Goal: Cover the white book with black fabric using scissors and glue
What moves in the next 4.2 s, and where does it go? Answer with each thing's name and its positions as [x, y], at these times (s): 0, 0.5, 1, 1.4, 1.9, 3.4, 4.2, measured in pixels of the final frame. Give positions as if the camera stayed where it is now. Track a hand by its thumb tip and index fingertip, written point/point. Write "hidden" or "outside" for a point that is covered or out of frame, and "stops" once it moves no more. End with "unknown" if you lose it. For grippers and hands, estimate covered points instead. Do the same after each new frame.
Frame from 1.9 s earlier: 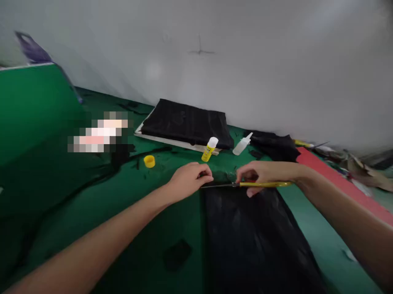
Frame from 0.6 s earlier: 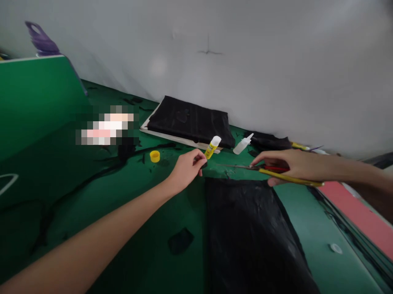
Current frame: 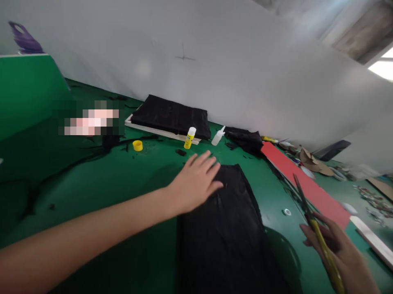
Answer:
scissors with red and yellow handles: [315, 229] [341, 291] outside outside [329, 279] [300, 259] [321, 268]
left hand: [219, 184]/[219, 166] [280, 288]/[271, 234] outside/[284, 276] outside/[275, 253] outside/[278, 246] outside outside
right hand: [299, 226]/[304, 213] [328, 285]/[330, 258] [330, 292]/[330, 264] [335, 290]/[336, 262] [319, 273]/[322, 247] [293, 258]/[282, 232] [214, 288]/[204, 241]

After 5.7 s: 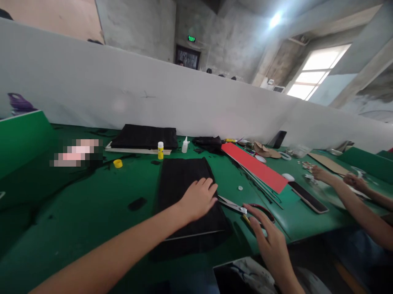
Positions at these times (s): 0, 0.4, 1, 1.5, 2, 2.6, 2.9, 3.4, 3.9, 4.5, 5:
left hand: [215, 198]/[217, 186] [212, 232]/[216, 209] [211, 228]/[222, 210] [209, 225]/[224, 212] [215, 226]/[218, 203] [211, 212]/[217, 194] [209, 202]/[212, 183] [205, 198]/[207, 181] [199, 218]/[200, 212] [199, 203]/[193, 205] [195, 200]/[197, 202]
right hand: [250, 218]/[243, 207] [257, 232]/[251, 218] [242, 227]/[238, 217] [229, 226]/[227, 224] [230, 224]/[225, 218] [228, 224]/[222, 219] [225, 225]/[214, 216] [215, 216]/[213, 215] [220, 205]/[225, 204] [212, 198]/[208, 179] [228, 220]/[224, 215]

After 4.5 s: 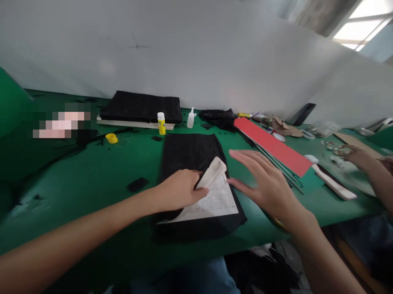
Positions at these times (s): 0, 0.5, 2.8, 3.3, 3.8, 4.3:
scissors with red and yellow handles: [275, 200] [275, 200] [262, 247] [211, 195] [234, 201] [265, 232]
left hand: [209, 188]/[201, 189] [205, 185]/[206, 185] [159, 230]/[157, 213] [164, 207]/[169, 188] [170, 209]/[162, 179] [161, 178]/[161, 173]
right hand: [227, 185]/[224, 161] [244, 208]/[240, 203] [254, 264]/[255, 231] [219, 201]/[210, 185] [234, 209]/[230, 189] [250, 238]/[237, 213]

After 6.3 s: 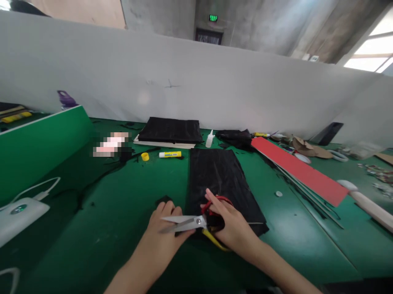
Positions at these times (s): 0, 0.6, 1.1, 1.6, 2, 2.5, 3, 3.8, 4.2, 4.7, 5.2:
scissors with red and yellow handles: [203, 222] [225, 203] [243, 163] [242, 163] [258, 160] [254, 162] [254, 163] [257, 177] [270, 221] [286, 203] [280, 213]
yellow and white glue stick: [170, 154] [170, 154] [170, 154] [170, 154] [171, 148] [171, 140] [168, 145] stops
left hand: [188, 220]/[184, 219] [191, 224]/[185, 226] [236, 178]/[235, 168] [235, 165]/[228, 154] [188, 148]/[191, 147] [170, 143]/[168, 135] [171, 144]/[171, 136] [197, 203]/[190, 205] [191, 228]/[187, 222] [232, 181]/[237, 182] [245, 194]/[252, 198]
right hand: [214, 225]/[207, 189] [229, 207]/[231, 176] [238, 163]/[242, 152] [237, 164]/[241, 153] [249, 156]/[255, 149] [245, 160]/[255, 152] [245, 161]/[257, 152] [260, 171]/[255, 170] [278, 206]/[254, 214] [282, 201]/[285, 184] [272, 214]/[284, 189]

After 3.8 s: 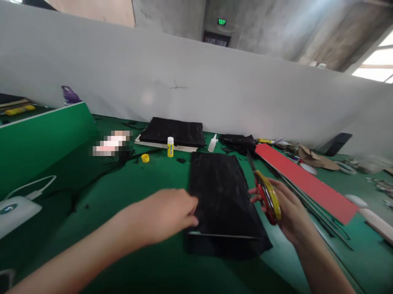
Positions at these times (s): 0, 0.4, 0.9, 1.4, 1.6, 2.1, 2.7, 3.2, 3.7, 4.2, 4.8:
scissors with red and yellow handles: [263, 189] [278, 243] [293, 221] [286, 231] [283, 231] [269, 171] [253, 158] outside outside outside outside
left hand: [198, 215]/[190, 217] [190, 242]/[185, 234] [236, 192]/[240, 193] [248, 205]/[255, 210] [246, 203]/[255, 209] [255, 203]/[255, 201] [238, 172]/[242, 168] [183, 234]/[184, 212] [191, 241]/[185, 206] [189, 237]/[185, 204] [188, 239]/[187, 207]
right hand: [266, 184]/[260, 182] [287, 227]/[259, 233] [290, 220]/[292, 198] [277, 232]/[291, 204] [276, 231]/[285, 202] [261, 175]/[269, 158] [249, 160]/[257, 147] outside/[228, 272] outside outside outside

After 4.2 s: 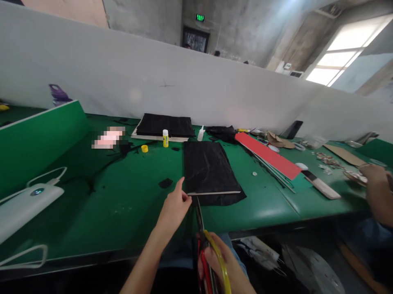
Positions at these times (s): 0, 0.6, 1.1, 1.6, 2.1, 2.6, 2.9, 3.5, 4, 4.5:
scissors with red and yellow handles: [206, 243] [204, 239] [207, 244] [207, 241] [207, 240] [208, 237] stops
left hand: [189, 196]/[183, 178] [188, 197]/[185, 179] [191, 206]/[198, 197] [189, 208]/[196, 199] [188, 207]/[191, 207] [192, 205]/[192, 206] [192, 205]/[192, 208] [192, 202]/[194, 204] [190, 205]/[198, 208] [189, 203]/[195, 212]
right hand: [205, 246]/[197, 242] [200, 242]/[196, 239] [200, 236]/[196, 238] [203, 233]/[199, 238] [202, 233]/[199, 235] [204, 229]/[202, 237] [205, 230]/[202, 244] [204, 226]/[203, 236] [202, 225]/[202, 236] [198, 224]/[202, 240]

